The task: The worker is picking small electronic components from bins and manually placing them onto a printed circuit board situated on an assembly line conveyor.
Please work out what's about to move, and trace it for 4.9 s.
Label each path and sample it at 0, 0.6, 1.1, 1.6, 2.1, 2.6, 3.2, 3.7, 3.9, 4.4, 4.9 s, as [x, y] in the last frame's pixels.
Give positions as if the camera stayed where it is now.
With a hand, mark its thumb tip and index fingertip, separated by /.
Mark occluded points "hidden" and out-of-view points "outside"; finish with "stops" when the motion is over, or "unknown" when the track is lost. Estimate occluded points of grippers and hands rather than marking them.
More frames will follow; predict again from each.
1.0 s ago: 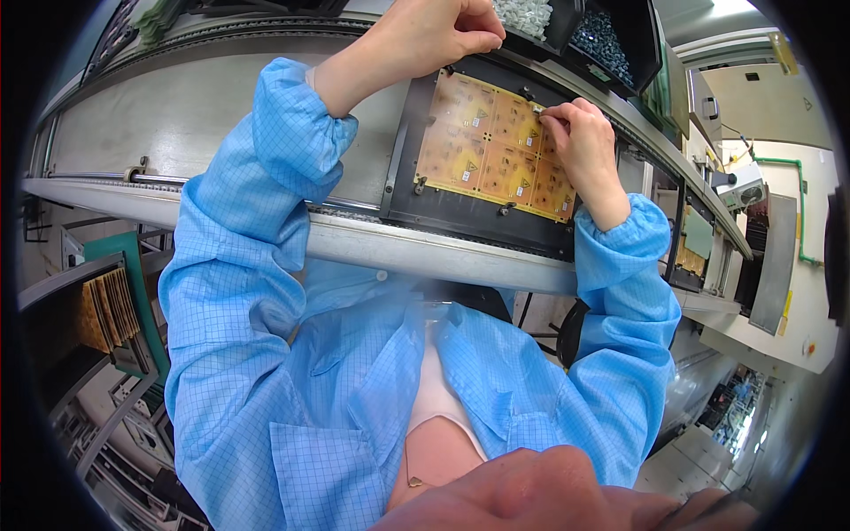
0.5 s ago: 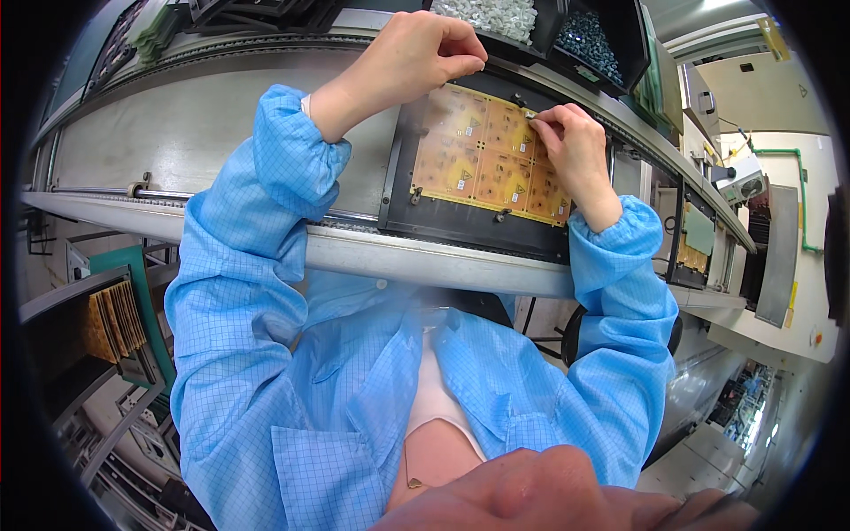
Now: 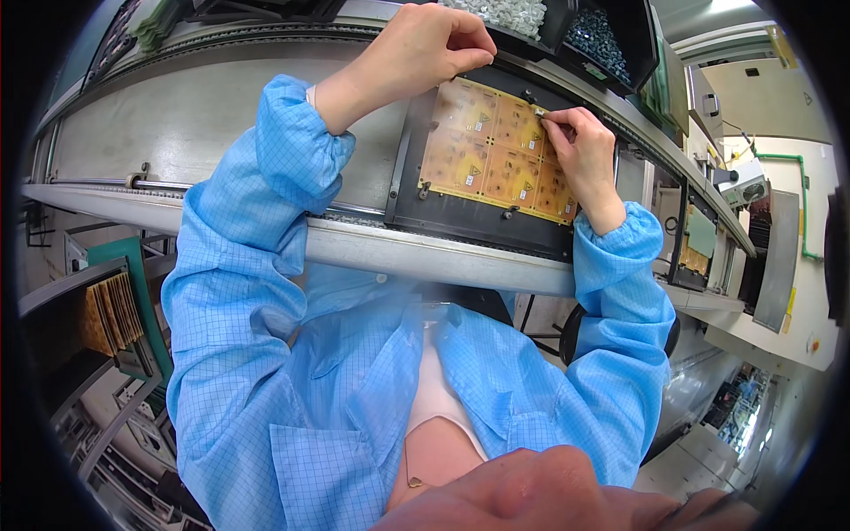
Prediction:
small dark capacitor: [542, 118] [545, 120] [551, 134] stops
small white connector: hidden hidden [522, 116] [541, 165] [545, 170] stops
small dark capacitor: hidden hidden hidden [586, 52] [596, 146] [592, 183] [554, 191] [547, 179] [547, 178] [557, 186] [557, 186]
small white connector: hidden hidden hidden hidden hidden hidden hidden hidden hidden [500, 25] [493, 96]
left hand: [487, 58]/[485, 51] [489, 60]/[488, 55] [497, 115]/[496, 110] [510, 147]/[507, 141] [511, 148]/[506, 144] outside outside [502, 2]/outside [514, 1]/outside [495, 31]/[496, 25] [486, 94]/[488, 90]
right hand: [550, 120]/[553, 115] [553, 127]/[556, 122] [576, 40]/[580, 34] [572, 47]/[570, 44] [573, 136]/[565, 125] [580, 166]/[570, 158] [551, 187]/[549, 181] [552, 178]/[551, 170] [552, 178]/[551, 170] [570, 136]/[574, 129] [564, 33]/[565, 28]

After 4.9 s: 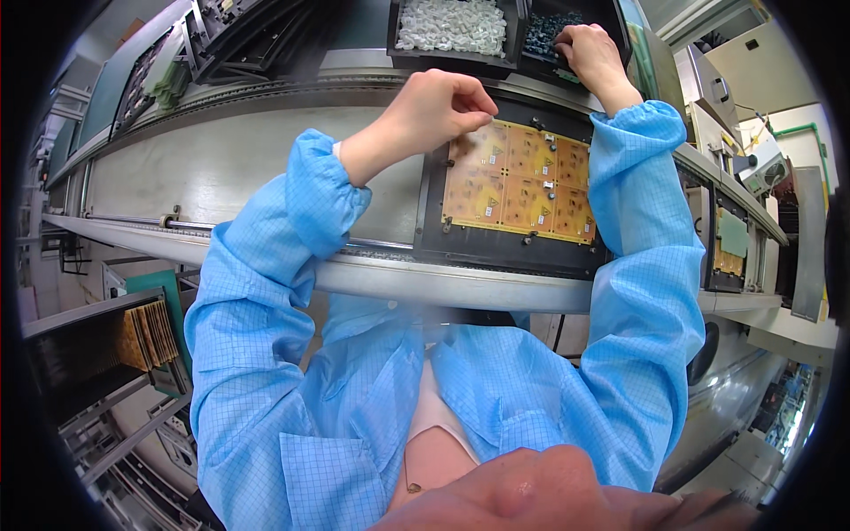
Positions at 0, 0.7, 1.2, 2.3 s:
small white connector: [493, 118] [494, 124] [501, 123] [526, 127]
small dark capacitor: hidden [543, 65] [547, 103] [535, 135]
left hand: [485, 117]/[488, 113] [482, 118]/[484, 118] [497, 121]/[496, 112] [483, 55]/[481, 52]
right hand: [561, 44]/[561, 39] [553, 65]/[553, 57] [556, 107]/[553, 99] [545, 139]/[540, 132]

